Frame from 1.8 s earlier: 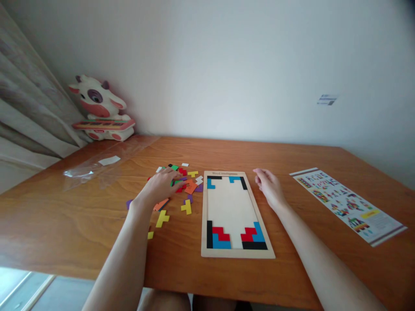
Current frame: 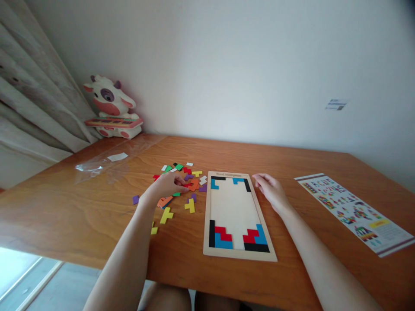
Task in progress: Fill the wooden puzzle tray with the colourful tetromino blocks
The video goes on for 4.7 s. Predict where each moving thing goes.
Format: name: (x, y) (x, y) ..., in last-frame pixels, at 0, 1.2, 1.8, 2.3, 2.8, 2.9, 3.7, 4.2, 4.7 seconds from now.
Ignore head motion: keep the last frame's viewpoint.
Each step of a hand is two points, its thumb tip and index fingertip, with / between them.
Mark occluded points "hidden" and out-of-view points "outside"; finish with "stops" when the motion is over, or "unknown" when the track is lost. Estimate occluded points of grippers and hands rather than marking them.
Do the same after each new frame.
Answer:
red Z-shaped block: (187, 185) (202, 176) (229, 191) (249, 175) (251, 177) (250, 182) (238, 185) stops
left hand: (188, 189)/(184, 188) (204, 179)/(203, 178) (220, 196)/(226, 189) (219, 198)/(223, 200) (220, 199)/(224, 201) (220, 199)/(223, 202) (221, 200)/(225, 203) (221, 200)/(224, 203) (205, 180)/(208, 178)
right hand: (254, 175)/(252, 178) (251, 174)/(250, 178) (233, 187)/(229, 183) (250, 179)/(250, 178) (249, 179)/(248, 175) (246, 183)/(242, 182) (235, 189)/(228, 178) (235, 184)/(237, 174) (238, 181)/(239, 175)

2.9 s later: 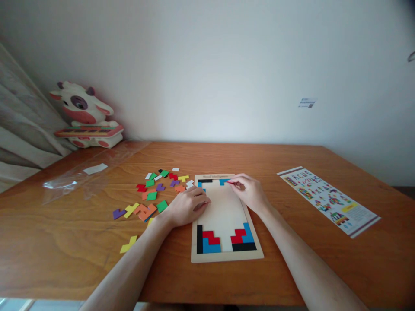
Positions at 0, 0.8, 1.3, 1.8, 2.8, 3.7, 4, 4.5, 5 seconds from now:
red Z-shaped block: (233, 183) (221, 187) stops
red Z-shaped block: (173, 176) (173, 176) (173, 176) (173, 176) (174, 180) (171, 182) (173, 181) (204, 193) (211, 186)
left hand: (207, 203)/(210, 205) (207, 203)/(211, 206) (207, 204)/(211, 206) (190, 185)/(194, 183) (171, 180)/(172, 176) (173, 185)/(172, 179) (176, 184)/(175, 180) (200, 191)/(207, 191) (202, 194)/(206, 190)
right hand: (231, 183)/(227, 183) (221, 190)/(213, 180) (221, 186)/(223, 176) (224, 183)/(225, 177) (228, 181)/(231, 174) (228, 182)/(229, 176) (229, 182)/(229, 176) (211, 195)/(209, 190) (211, 193)/(212, 184)

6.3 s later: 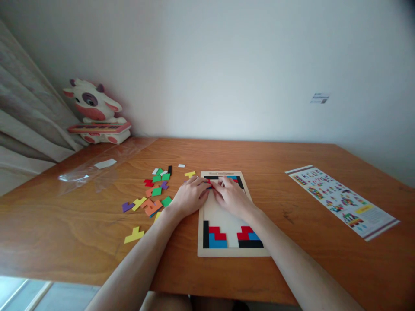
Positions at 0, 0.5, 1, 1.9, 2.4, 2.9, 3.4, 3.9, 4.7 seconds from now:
left hand: (208, 190)/(211, 189) (208, 191)/(211, 187) (209, 191)/(214, 183) (208, 188)/(209, 181) (206, 187)/(209, 183) (205, 186)/(208, 182) (206, 193)/(215, 188) (198, 184)/(206, 179) (203, 191)/(210, 186)
right hand: (215, 190)/(210, 185) (216, 191)/(211, 187) (219, 191)/(213, 184) (217, 195)/(209, 191) (216, 197)/(209, 191) (230, 183)/(224, 178) (243, 179)/(237, 176) (244, 180)/(236, 176) (234, 183)/(231, 182)

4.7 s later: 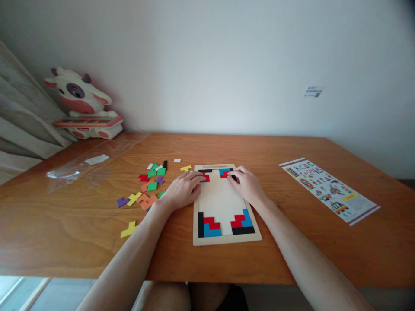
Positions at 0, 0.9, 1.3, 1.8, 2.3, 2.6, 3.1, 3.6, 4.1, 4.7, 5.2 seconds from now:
yellow T-shaped block: (186, 168) (186, 168) (177, 171) (178, 171) (208, 180) (210, 187) (213, 185) (215, 208) (214, 216) stops
left hand: (199, 185)/(206, 180) (181, 175)/(188, 169) (180, 173)/(179, 170) (181, 174)/(179, 167) (203, 182)/(207, 181) (210, 188)/(212, 187) (212, 184)/(213, 179) (203, 185)/(198, 192) (205, 191)/(197, 197) (204, 191)/(197, 196) (204, 188)/(198, 194)
right hand: (230, 177)/(226, 176) (230, 174)/(229, 171) (231, 174)/(229, 171) (231, 174)/(229, 171) (223, 177)/(220, 174) (213, 185)/(210, 185) (215, 185)/(217, 181) (214, 204)/(215, 200) (212, 212)/(212, 207) (212, 219)/(209, 206) (214, 187)/(212, 186)

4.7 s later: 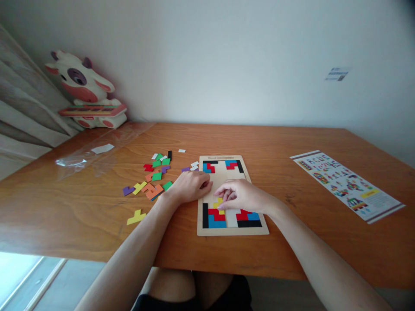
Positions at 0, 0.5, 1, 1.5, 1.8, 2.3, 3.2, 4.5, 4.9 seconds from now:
yellow T-shaped block: (181, 195) (181, 195) (181, 195) (182, 185) (216, 170) (231, 175) (237, 199) (239, 206) (239, 208)
left hand: (210, 182)/(203, 188) (210, 180)/(204, 185) (183, 198)/(181, 190) (188, 191)/(181, 184) (216, 173)/(211, 174) (227, 178)/(226, 179) (221, 185)/(225, 185) stops
right hand: (218, 211)/(215, 198) (221, 178)/(218, 178) (228, 171)/(225, 169) (235, 163)/(232, 162) (233, 166)/(230, 166) (232, 172)/(230, 178) (237, 199)/(225, 192) (234, 206)/(237, 199) (229, 208)/(236, 197)

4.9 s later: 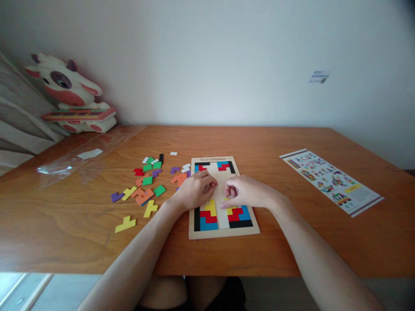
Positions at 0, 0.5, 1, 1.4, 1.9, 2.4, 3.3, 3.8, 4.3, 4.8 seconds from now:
yellow T-shaped block: (150, 208) (150, 208) (150, 208) (150, 208) (164, 199) (175, 195) (213, 159) (228, 160) (223, 168) (222, 169)
left hand: (213, 186)/(216, 187) (212, 187)/(216, 187) (190, 186)/(192, 187) (127, 231)/(127, 213) (166, 205)/(156, 195) (169, 198)/(174, 197) (215, 164)/(212, 163) (209, 166)/(208, 165) (210, 174)/(213, 172) (210, 178)/(213, 174)
right hand: (220, 209)/(228, 198) (221, 208)/(228, 200) (217, 188)/(230, 194) (218, 188)/(230, 193) (218, 187)/(228, 193) (229, 169)/(228, 182) (222, 167)/(219, 166) (228, 163)/(233, 165) (225, 172)/(219, 173) (224, 172)/(219, 172)

